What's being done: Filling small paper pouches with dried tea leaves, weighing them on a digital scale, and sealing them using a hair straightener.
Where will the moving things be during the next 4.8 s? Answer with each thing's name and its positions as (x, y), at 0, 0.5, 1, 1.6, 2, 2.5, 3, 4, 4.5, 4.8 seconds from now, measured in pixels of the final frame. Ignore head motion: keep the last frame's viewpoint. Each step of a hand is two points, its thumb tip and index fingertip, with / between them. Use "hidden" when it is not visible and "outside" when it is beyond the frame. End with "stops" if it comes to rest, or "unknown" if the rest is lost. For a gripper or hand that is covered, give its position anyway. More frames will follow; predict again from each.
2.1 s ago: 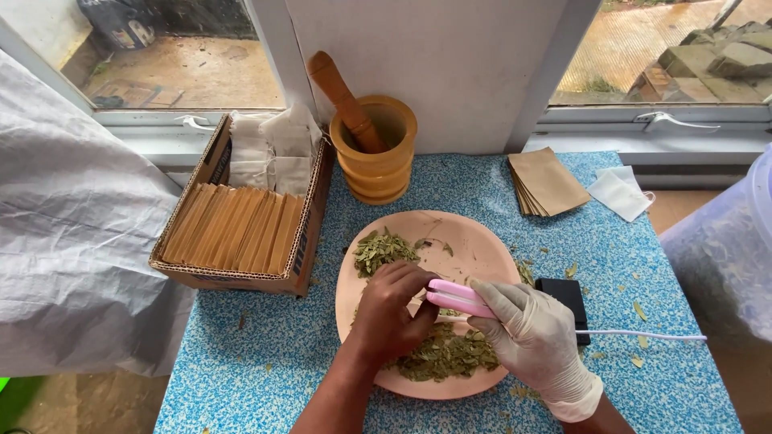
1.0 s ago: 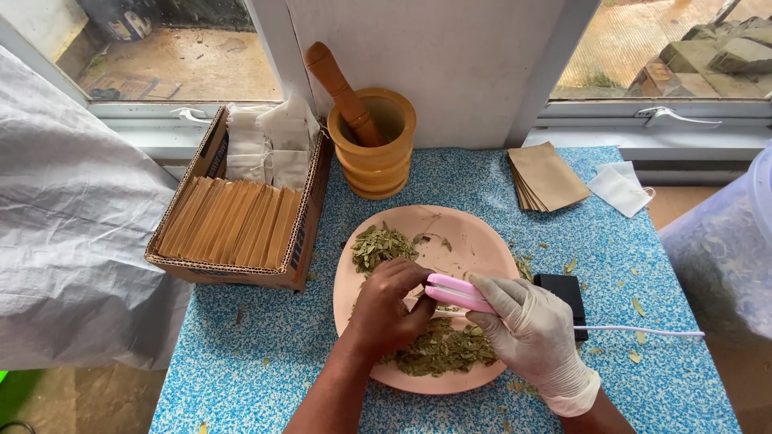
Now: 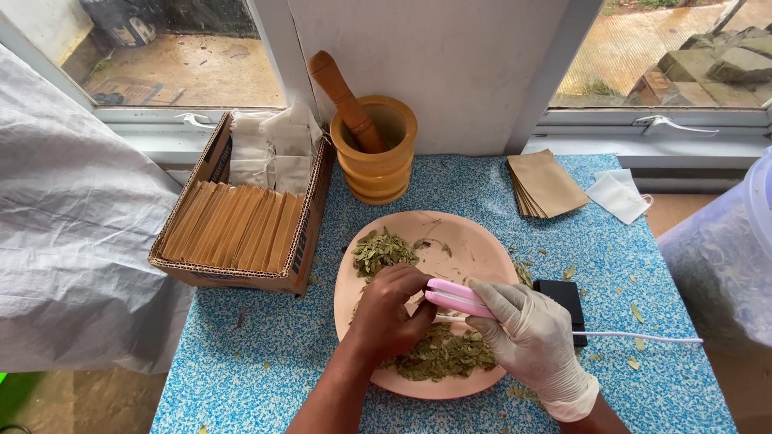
pink hair straightener: (487, 305) (479, 300) (472, 280) (474, 280) (475, 280) (476, 280) (483, 288) (602, 258) (611, 258) (614, 258)
filled white tea bag: hidden hidden hidden hidden hidden hidden (436, 281) (455, 241) stops
left hand: (434, 301)/(439, 293) (424, 295)/(434, 281) (415, 287)/(420, 268) (416, 289)/(422, 267) (417, 289)/(423, 267) (418, 289)/(424, 268) (423, 288)/(424, 278) (442, 232)/(440, 236) (435, 231)/(427, 240) (431, 232)/(425, 234)
right hand: (470, 315)/(474, 280) (465, 306)/(463, 272) (454, 292)/(453, 258) (456, 293)/(453, 260) (458, 294)/(455, 261) (459, 294)/(456, 261) (461, 304)/(466, 256) (575, 259)/(591, 234) (581, 261)/(600, 241) (582, 252)/(614, 237)

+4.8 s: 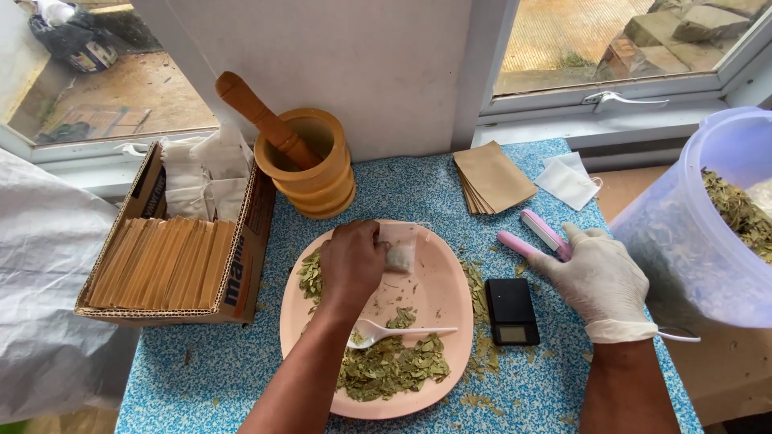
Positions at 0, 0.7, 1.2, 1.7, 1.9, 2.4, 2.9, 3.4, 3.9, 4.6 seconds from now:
brown paper pouch: (497, 176) (497, 176) (492, 170) (397, 256) (372, 274) (370, 269) (368, 278) (360, 278) (358, 279) (346, 269)
left hand: (379, 242)/(374, 245) (376, 229)/(368, 220) (359, 234)/(357, 226) (369, 265)/(345, 224) (349, 271)/(336, 240) (346, 268)/(328, 238) (373, 282)/(362, 256) (389, 287)/(363, 263) (383, 290)/(368, 263) (374, 299)/(363, 272)
right hand: (530, 247)/(564, 227) (507, 190)/(530, 174) (512, 189)/(524, 177) (422, 249)/(422, 227) (392, 275)/(400, 226) (411, 273)/(416, 234) (395, 286)/(407, 240) (393, 287)/(396, 259) (392, 284)/(395, 258) (376, 300)/(376, 268)

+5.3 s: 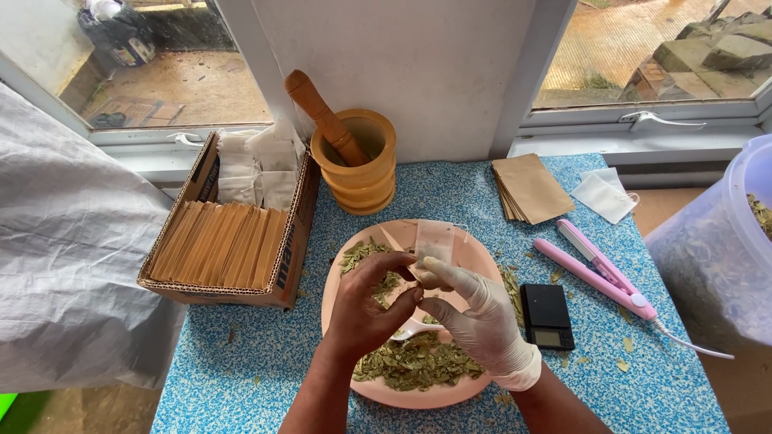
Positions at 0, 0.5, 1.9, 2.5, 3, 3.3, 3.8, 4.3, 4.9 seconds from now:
brown paper pouch: (404, 258) (414, 267) (414, 264) (402, 262) (410, 266) (413, 264) (415, 266) (424, 266) (421, 270)
left hand: (420, 290)/(416, 260) (418, 288)/(415, 263) (411, 276)/(405, 251) (374, 253)/(379, 241) (378, 258)/(385, 246) (387, 269)/(392, 249) (383, 263)/(387, 249) (380, 274)/(386, 260) (382, 267)/(383, 260)
right hand: (422, 303)/(426, 262) (428, 292)/(429, 265) (428, 280)/(428, 263) (441, 276)/(439, 261) (436, 284)/(427, 262) (433, 285)/(424, 261) (431, 289)/(424, 254) (446, 277)/(435, 252) (440, 280)/(429, 273)

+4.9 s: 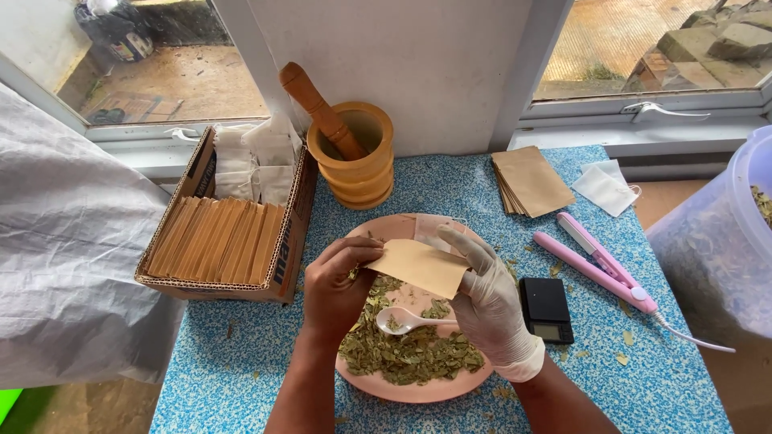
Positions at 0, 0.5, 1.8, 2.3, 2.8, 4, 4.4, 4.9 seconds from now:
brown paper pouch: (419, 266) (414, 271) (395, 290) (407, 297) (406, 303) (403, 317) (406, 311) (403, 308)
left hand: (380, 264)/(381, 257) (382, 292)/(393, 237) (401, 316)/(409, 254) (403, 327)/(424, 268) (394, 328)/(426, 268) (370, 340)/(403, 267) (369, 302)/(385, 269) (354, 287)/(362, 270)
right hand: (438, 277)/(427, 269) (438, 280)/(440, 246) (419, 297)/(410, 298) (427, 305)/(422, 309) (430, 327)/(427, 311) (455, 334)/(459, 342) (437, 332)/(459, 346) (463, 332)/(473, 349)

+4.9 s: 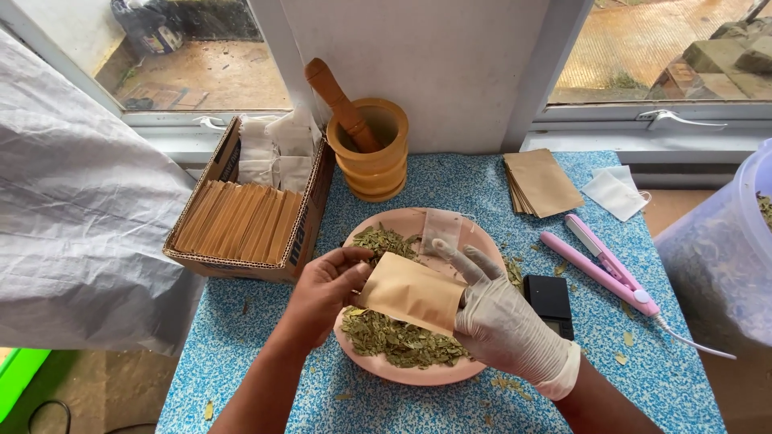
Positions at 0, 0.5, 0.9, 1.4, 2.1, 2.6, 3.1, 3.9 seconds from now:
brown paper pouch: (410, 293) (413, 296) (416, 295) (417, 293) (406, 304) (406, 308) (406, 308) (396, 292)
left hand: (365, 271)/(373, 256) (381, 273)/(382, 251) (377, 282)/(379, 258) (379, 289)/(380, 262) (386, 265)/(386, 249) (406, 348)/(421, 273) (404, 347)/(421, 272) (395, 327)/(405, 259)
right hand: (465, 318)/(474, 334) (469, 320)/(479, 339) (459, 320)/(471, 341) (464, 317)/(474, 335) (460, 322)/(473, 339) (446, 318)/(460, 331) (442, 316)/(455, 330) (454, 292)/(430, 286)

